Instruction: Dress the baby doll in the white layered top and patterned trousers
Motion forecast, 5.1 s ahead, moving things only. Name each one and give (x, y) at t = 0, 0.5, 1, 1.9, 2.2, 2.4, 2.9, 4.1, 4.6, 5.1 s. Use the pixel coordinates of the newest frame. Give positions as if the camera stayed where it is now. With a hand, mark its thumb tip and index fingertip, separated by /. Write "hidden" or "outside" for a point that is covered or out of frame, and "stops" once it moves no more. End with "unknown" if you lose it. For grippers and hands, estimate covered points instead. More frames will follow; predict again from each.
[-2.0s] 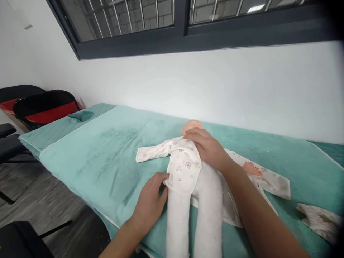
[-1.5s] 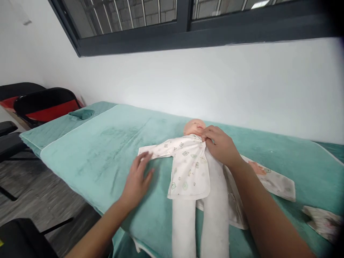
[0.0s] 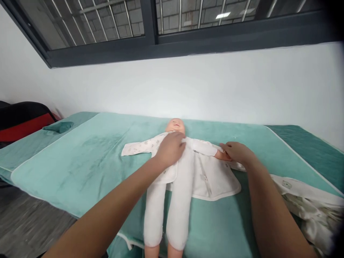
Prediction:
baby doll: (172, 172) (169, 169) (165, 167) (168, 171) stops
white patterned baby top: (179, 158) (185, 158) (183, 156) (177, 152) (171, 153) (170, 154) (172, 153) (174, 155) (176, 153) (175, 151)
left hand: (183, 144)/(186, 139) (199, 144)/(204, 141) (191, 138)/(197, 136) (190, 133)/(195, 131) (170, 129)/(171, 130) (172, 128)/(170, 130) (169, 130)/(173, 130) (128, 146)/(129, 137) (123, 146)/(127, 141) (125, 147)/(126, 140)

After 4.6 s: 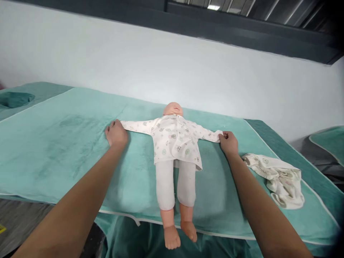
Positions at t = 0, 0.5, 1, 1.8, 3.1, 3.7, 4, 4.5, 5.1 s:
left hand: (119, 129)/(122, 124) (123, 129)/(122, 122) (152, 166)/(153, 158) (151, 164)/(152, 163) (150, 166)/(152, 155) (153, 163)/(155, 154) (149, 163)/(154, 156) (144, 167)/(147, 154) (145, 145)/(147, 144)
right hand: (221, 135)/(222, 134) (219, 150)/(221, 144) (196, 166)/(199, 157) (202, 177)/(200, 168) (185, 165)/(183, 162) (184, 164)/(186, 164) (190, 169)/(190, 172) (206, 151)/(204, 148) (203, 144)/(198, 142)

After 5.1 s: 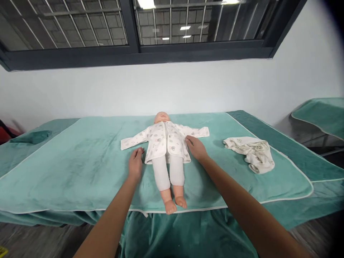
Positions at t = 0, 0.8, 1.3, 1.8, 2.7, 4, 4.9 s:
baby doll: (166, 151) (172, 136) stops
white patterned baby top: (166, 139) (171, 126) stops
patterned baby trousers: (253, 153) (253, 153) (253, 153) (253, 153) (253, 153) (213, 158) (121, 239)
left hand: (142, 149)/(144, 148) (161, 126)/(157, 125) (141, 130)/(138, 130) (137, 137)/(136, 128) (131, 133)/(129, 129) (184, 183)/(184, 171) (150, 154)/(150, 149)
right hand: (187, 139)/(185, 139) (185, 125)/(183, 121) (201, 121)/(196, 118) unknown

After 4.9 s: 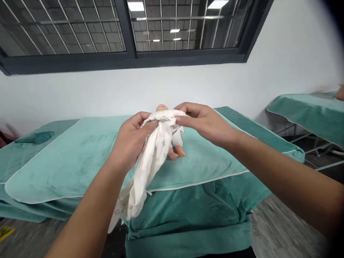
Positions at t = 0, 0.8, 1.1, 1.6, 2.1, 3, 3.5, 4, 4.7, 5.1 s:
patterned baby trousers: (148, 159) (173, 168) (167, 171) (172, 173) (172, 177) (176, 169) (179, 155) (175, 146) stops
left hand: (158, 121)/(157, 121) (177, 152)/(179, 149) (171, 147)/(174, 149) (167, 144)/(172, 145) (174, 159)/(175, 154) unknown
right hand: (174, 120)/(180, 123) (172, 122)/(165, 132) (170, 141)/(165, 145) (172, 156)/(167, 155) (173, 172)/(166, 164) (184, 149)/(182, 148) unknown

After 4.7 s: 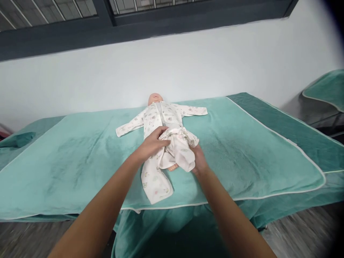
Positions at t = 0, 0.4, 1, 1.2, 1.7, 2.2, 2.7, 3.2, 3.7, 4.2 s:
patterned baby trousers: (168, 158) (166, 158) (168, 150) (168, 152) (161, 150) (164, 150) (163, 148) (163, 145) (172, 142) (165, 142)
left hand: (171, 140)/(172, 130) (170, 139)/(174, 131) (170, 129)/(171, 127) (172, 133)/(171, 133) (163, 125)/(161, 127) (168, 131)/(171, 129) (161, 127)/(163, 126) (159, 129)/(159, 130) (168, 137)/(169, 132) (156, 130)/(159, 129)
right hand: (182, 143)/(181, 134) (180, 146)/(179, 135) (185, 134)/(185, 132) (185, 132)/(185, 129) (163, 131)/(168, 133) (169, 123)/(170, 122) (164, 129)/(163, 129) (168, 142)/(162, 137) (165, 127)/(165, 129) (163, 132)/(158, 130)

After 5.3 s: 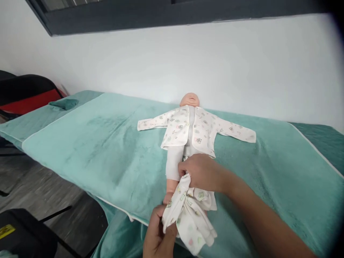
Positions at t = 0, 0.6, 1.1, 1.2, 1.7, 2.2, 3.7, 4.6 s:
patterned baby trousers: (191, 211) (189, 211) (187, 202) (186, 197) (183, 180) (182, 172) (186, 174) (188, 175)
left hand: (176, 214)/(175, 213) (171, 206)/(168, 208) (167, 189)/(166, 193) (162, 179)/(163, 180) (161, 152)/(162, 149) (166, 140)/(169, 136) (144, 131)/(140, 130) (167, 144)/(166, 152)
right hand: (187, 179)/(187, 179) (184, 183)/(189, 182) (179, 188)/(186, 179) (181, 188)/(187, 178) (181, 163)/(181, 164) (186, 152)/(183, 152) (247, 144)/(255, 146) (204, 152)/(204, 147)

